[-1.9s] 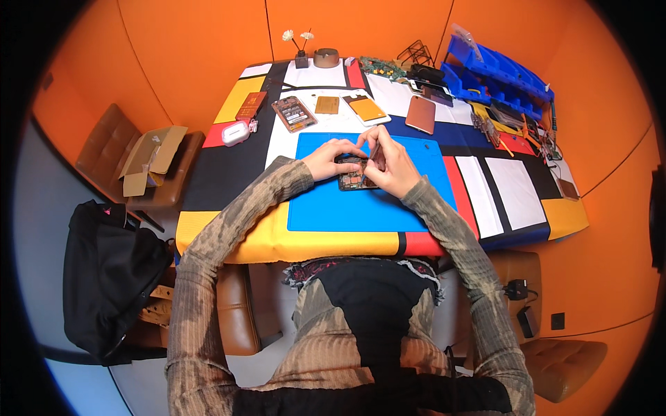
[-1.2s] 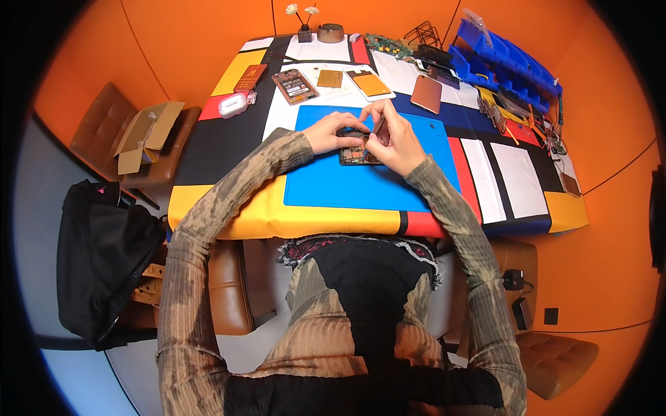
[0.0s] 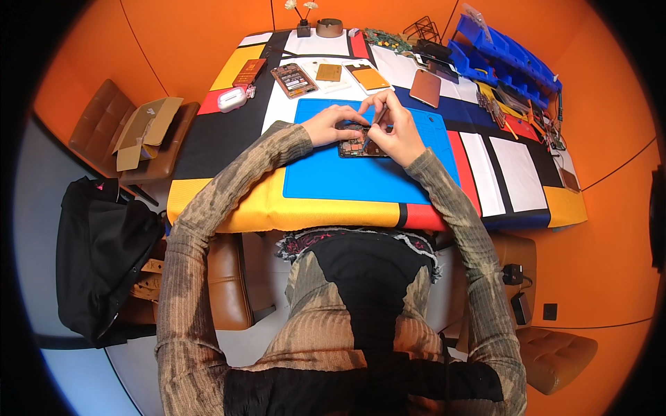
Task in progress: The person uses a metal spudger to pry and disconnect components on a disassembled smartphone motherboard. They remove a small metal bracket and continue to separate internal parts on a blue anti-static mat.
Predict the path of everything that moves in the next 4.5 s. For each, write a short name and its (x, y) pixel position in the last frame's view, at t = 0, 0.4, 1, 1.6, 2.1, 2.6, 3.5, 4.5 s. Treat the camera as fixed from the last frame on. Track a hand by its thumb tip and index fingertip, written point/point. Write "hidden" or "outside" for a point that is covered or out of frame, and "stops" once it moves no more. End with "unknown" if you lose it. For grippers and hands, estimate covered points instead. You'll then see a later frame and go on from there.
thin metal spudger: (379, 118) (388, 110) (385, 105) (407, 94) (404, 97) (382, 114) (380, 117) (388, 105)
left hand: (358, 140)/(364, 125) (359, 126)/(367, 121) (357, 124)/(361, 125) (365, 102)/(360, 99) (355, 101)/(361, 101) (344, 127)/(343, 125) (342, 126)/(346, 125) (348, 126)/(346, 125)
right hand: (370, 127)/(379, 112) (382, 113)/(394, 102) (386, 104)/(398, 95) (410, 90)/(417, 84) (411, 92)/(416, 87) (388, 100)/(385, 95) (373, 110)/(376, 103) (389, 95)/(389, 91)

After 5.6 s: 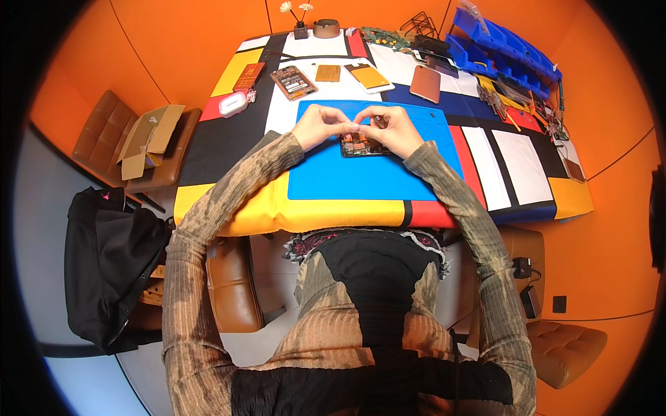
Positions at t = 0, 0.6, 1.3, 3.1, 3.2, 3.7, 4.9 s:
thin metal spudger: (379, 122) (394, 82) (387, 94) (356, 106) stops
small metal bracket: (357, 130) (380, 89) (375, 96) hidden hidden hidden hidden
left hand: (353, 128)/(351, 131) (339, 103)/(344, 110) (334, 115)/(334, 118) (342, 135)/(338, 130) stops
right hand: (357, 129)/(356, 124) (381, 88)/(382, 88) (379, 94)/(378, 95) (349, 93)/(349, 86) (348, 93)/(349, 87) (341, 98)/(344, 91) (348, 94)/(353, 89)

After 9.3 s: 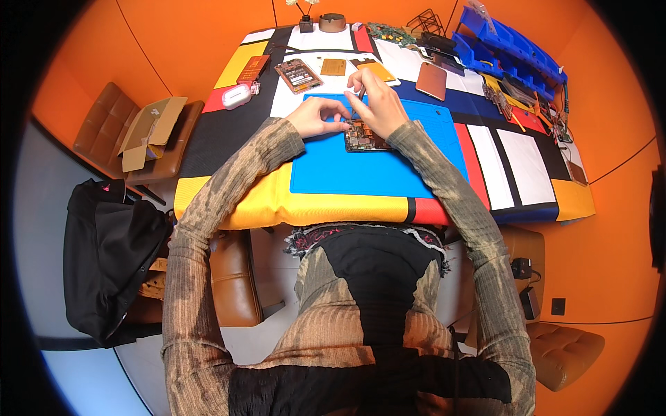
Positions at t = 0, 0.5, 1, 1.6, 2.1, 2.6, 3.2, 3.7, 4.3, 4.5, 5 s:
left hand: (347, 130)/(345, 122) (348, 131)/(343, 122) (348, 131)/(344, 122) (346, 127)/(346, 122) (345, 116)/(345, 117) (341, 97)/(339, 109) (344, 109)/(340, 109) (341, 109)/(340, 110) (343, 108)/(343, 113) (342, 107)/(342, 115) (343, 120)/(340, 120)
right hand: (352, 98)/(360, 87) (354, 96)/(360, 86) (355, 97)/(364, 86) (357, 92)/(367, 84) (359, 87)/(370, 81) (357, 87)/(361, 83) (353, 91)/(357, 84) (343, 94)/(351, 79) (343, 95)/(352, 82) (344, 97)/(353, 85) (350, 97)/(355, 84)

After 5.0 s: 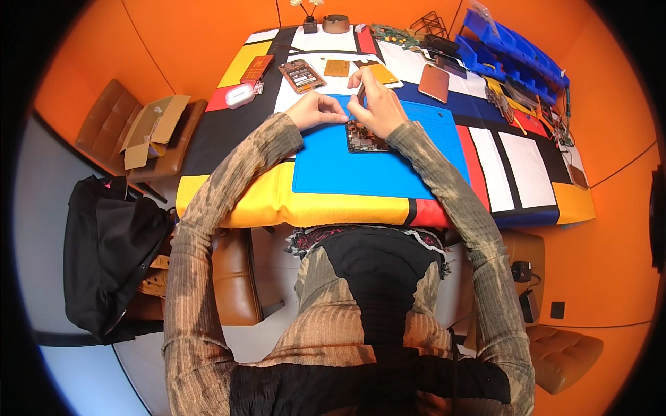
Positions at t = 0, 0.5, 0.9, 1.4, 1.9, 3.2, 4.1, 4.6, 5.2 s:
right hand: (353, 98)/(358, 85) (351, 97)/(359, 85) (351, 98)/(360, 85) (351, 96)/(361, 86) (355, 97)/(362, 85) (356, 98)/(362, 84) (362, 89)/(369, 82) (368, 85)/(372, 79) (371, 79)/(372, 74)

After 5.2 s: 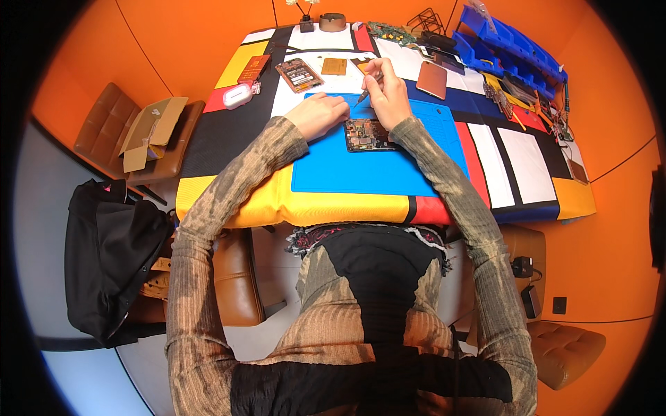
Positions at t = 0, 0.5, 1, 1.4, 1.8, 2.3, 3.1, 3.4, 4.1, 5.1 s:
right hand: (369, 77)/(369, 73) (370, 77)/(369, 71) (368, 78)/(367, 73) (365, 78)/(364, 73) (360, 84)/(358, 81) (357, 86)/(356, 81) (354, 99)/(356, 84) (354, 98)/(360, 84) (352, 96)/(358, 84) (350, 94)/(358, 84)

